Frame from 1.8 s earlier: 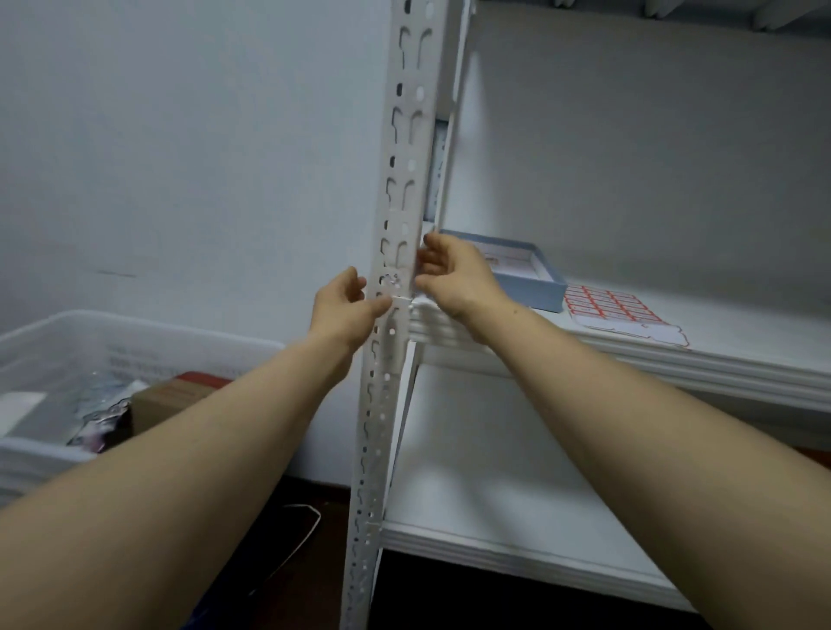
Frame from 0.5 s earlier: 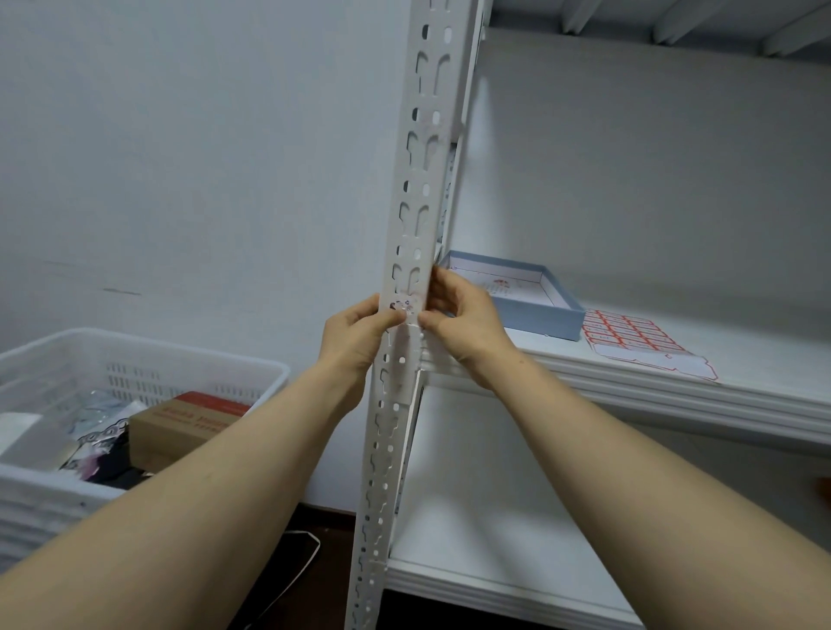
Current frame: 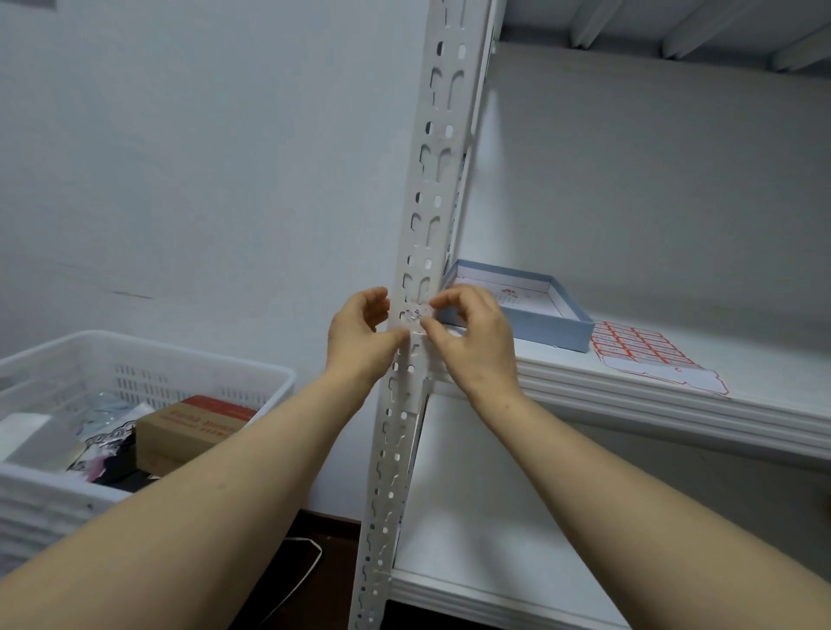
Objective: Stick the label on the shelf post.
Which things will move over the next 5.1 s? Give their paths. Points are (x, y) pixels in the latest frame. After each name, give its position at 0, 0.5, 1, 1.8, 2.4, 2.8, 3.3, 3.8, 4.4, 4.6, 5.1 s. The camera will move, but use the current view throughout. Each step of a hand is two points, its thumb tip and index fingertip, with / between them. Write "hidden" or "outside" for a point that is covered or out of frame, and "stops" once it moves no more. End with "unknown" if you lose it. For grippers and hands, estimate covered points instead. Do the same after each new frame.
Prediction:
left hand: (408, 331)/(385, 291) (409, 347)/(420, 313) (407, 346)/(415, 331) (413, 307)/(424, 308) (410, 313)/(425, 297) (411, 316)/(424, 304) (412, 318)/(424, 305) (410, 321)/(424, 304) (410, 324)/(423, 304) (409, 324)/(422, 305) (418, 319)/(422, 291)
right hand: (420, 317)/(426, 305) (441, 293)/(430, 316) (418, 276)/(422, 309) (441, 262)/(414, 273) (435, 269)/(415, 269) (436, 269)/(418, 266) stops

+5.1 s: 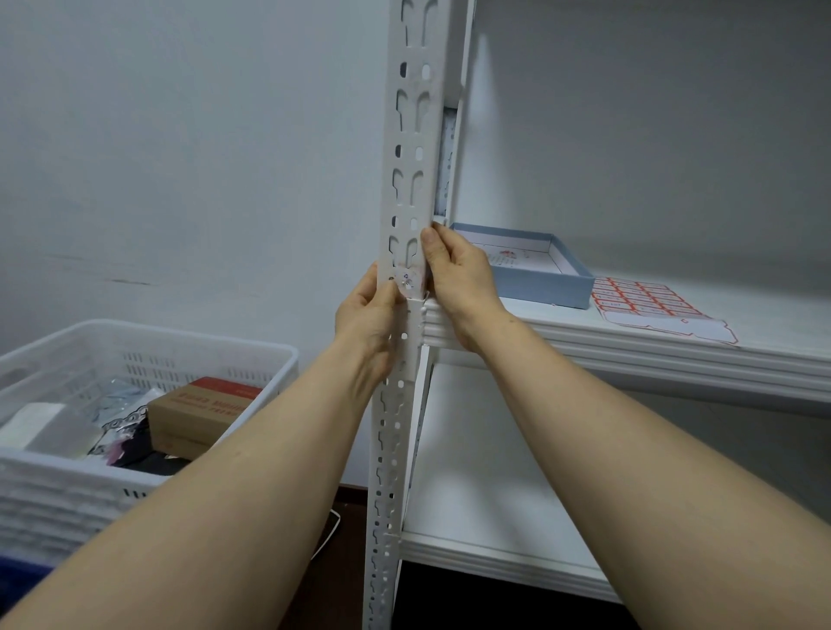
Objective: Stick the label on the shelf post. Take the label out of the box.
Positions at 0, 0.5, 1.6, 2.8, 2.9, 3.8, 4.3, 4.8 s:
small white and red label: hidden hidden hidden (540, 215) (539, 216) (543, 231) stops
left hand: (408, 285)/(411, 255) (405, 284)/(407, 256) (422, 241)/(433, 241) (521, 207)/(532, 220) (515, 211)/(534, 225) (529, 226)/(531, 230) (538, 221)/(527, 236) (515, 231)/(517, 226)
right hand: (423, 230)/(409, 229) (422, 229)/(411, 228) (490, 203)/(475, 209) (549, 216)/(545, 211) (545, 218)/(537, 212) (547, 235)/(548, 224) (537, 239)/(556, 243) (556, 236)/(559, 242)

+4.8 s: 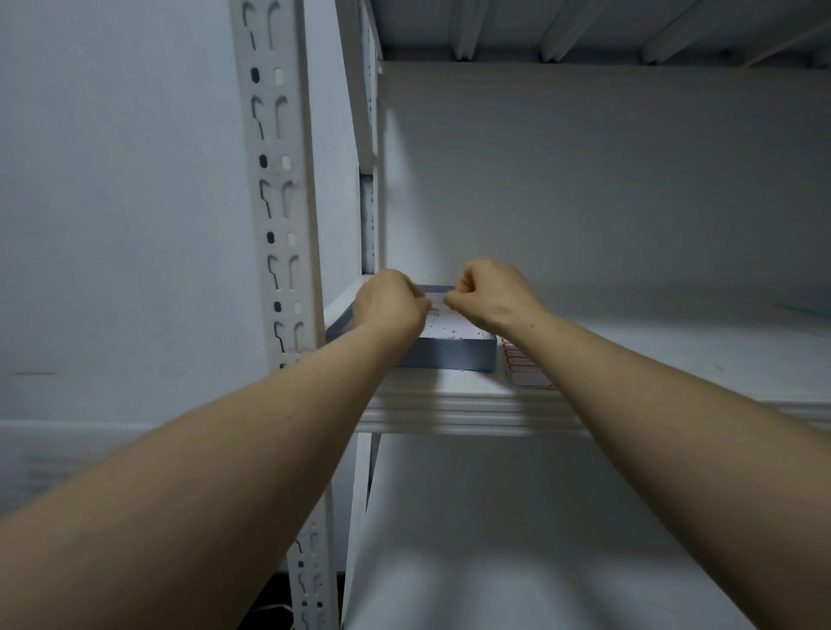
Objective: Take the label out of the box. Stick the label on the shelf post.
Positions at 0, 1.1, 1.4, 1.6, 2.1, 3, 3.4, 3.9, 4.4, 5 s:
small white and red label: (440, 300) (295, 362) (290, 364) (287, 360) (284, 359) (287, 359) (287, 360) (290, 365) hidden hidden
left hand: (413, 299)/(418, 293) (269, 313)/(287, 340) (273, 326)/(298, 356) (271, 327)/(295, 351) (269, 327)/(301, 353) (270, 325)/(297, 355) (269, 325)/(298, 352) (270, 329)/(290, 358) (319, 281)/(342, 273) (419, 273)/(436, 282)
right hand: (454, 300)/(458, 306) (303, 357)/(311, 350) (296, 364)/(302, 340) (289, 363)/(296, 344) (285, 355)/(300, 349) (290, 355)/(298, 351) (296, 358)/(295, 352) (326, 356)/(332, 328) (398, 304)/(380, 319) (441, 285)/(440, 290)

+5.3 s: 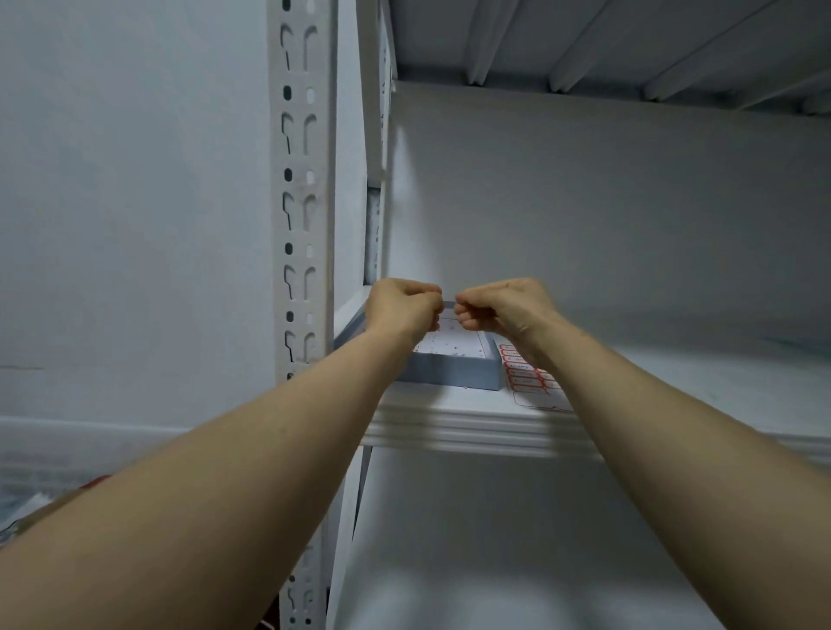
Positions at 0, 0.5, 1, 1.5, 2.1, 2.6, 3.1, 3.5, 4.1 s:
small white and red label: (453, 307) (447, 312) (387, 340) (317, 373) (295, 373) (302, 370) (301, 369) (308, 370) (302, 372)
left hand: (433, 300)/(442, 293) (426, 314)/(433, 298) (386, 327)/(406, 280) (273, 330)/(299, 356) (282, 331)/(302, 372) stops
right hand: (462, 300)/(459, 305) (460, 306)/(456, 322) (430, 296)/(422, 284) (320, 381)/(317, 343) (286, 375)/(298, 344) (289, 376)/(310, 341) (288, 376)/(306, 343) (304, 375)/(307, 346) (296, 377)/(299, 347)

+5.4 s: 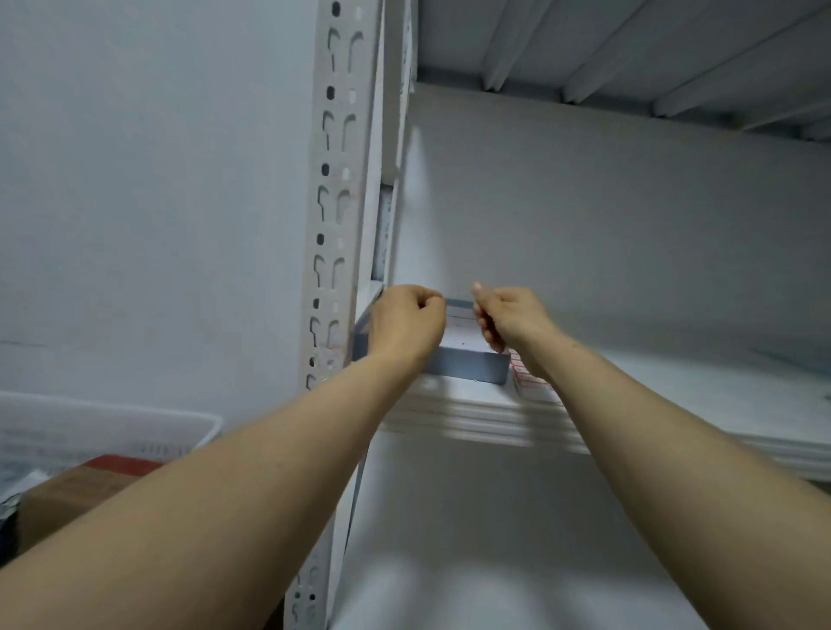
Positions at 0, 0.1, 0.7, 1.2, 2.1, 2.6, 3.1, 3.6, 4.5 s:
left hand: (429, 297)/(451, 303) (433, 295)/(450, 296) (419, 316)/(423, 291) (315, 362)/(305, 358) (318, 364)/(335, 357) (323, 359)/(337, 351) (323, 358)/(338, 357) (328, 355)/(339, 356) (322, 368)/(338, 360)
right hand: (474, 291)/(477, 316) (473, 304)/(469, 316) (441, 285)/(434, 281) (345, 306)/(328, 306) stops

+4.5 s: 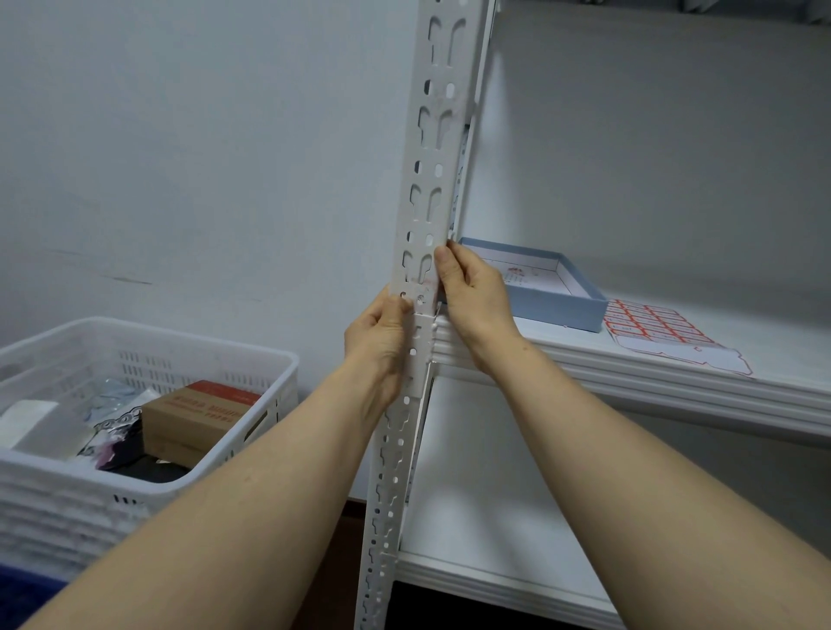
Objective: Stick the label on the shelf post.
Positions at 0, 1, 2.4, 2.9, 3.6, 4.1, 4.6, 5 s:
left hand: (410, 304)/(427, 295) (409, 304)/(423, 292) (407, 297)/(422, 290) (407, 305)/(424, 288) (407, 308)/(402, 300) (392, 297)/(387, 313) (386, 298)/(377, 309) (396, 299)/(401, 300)

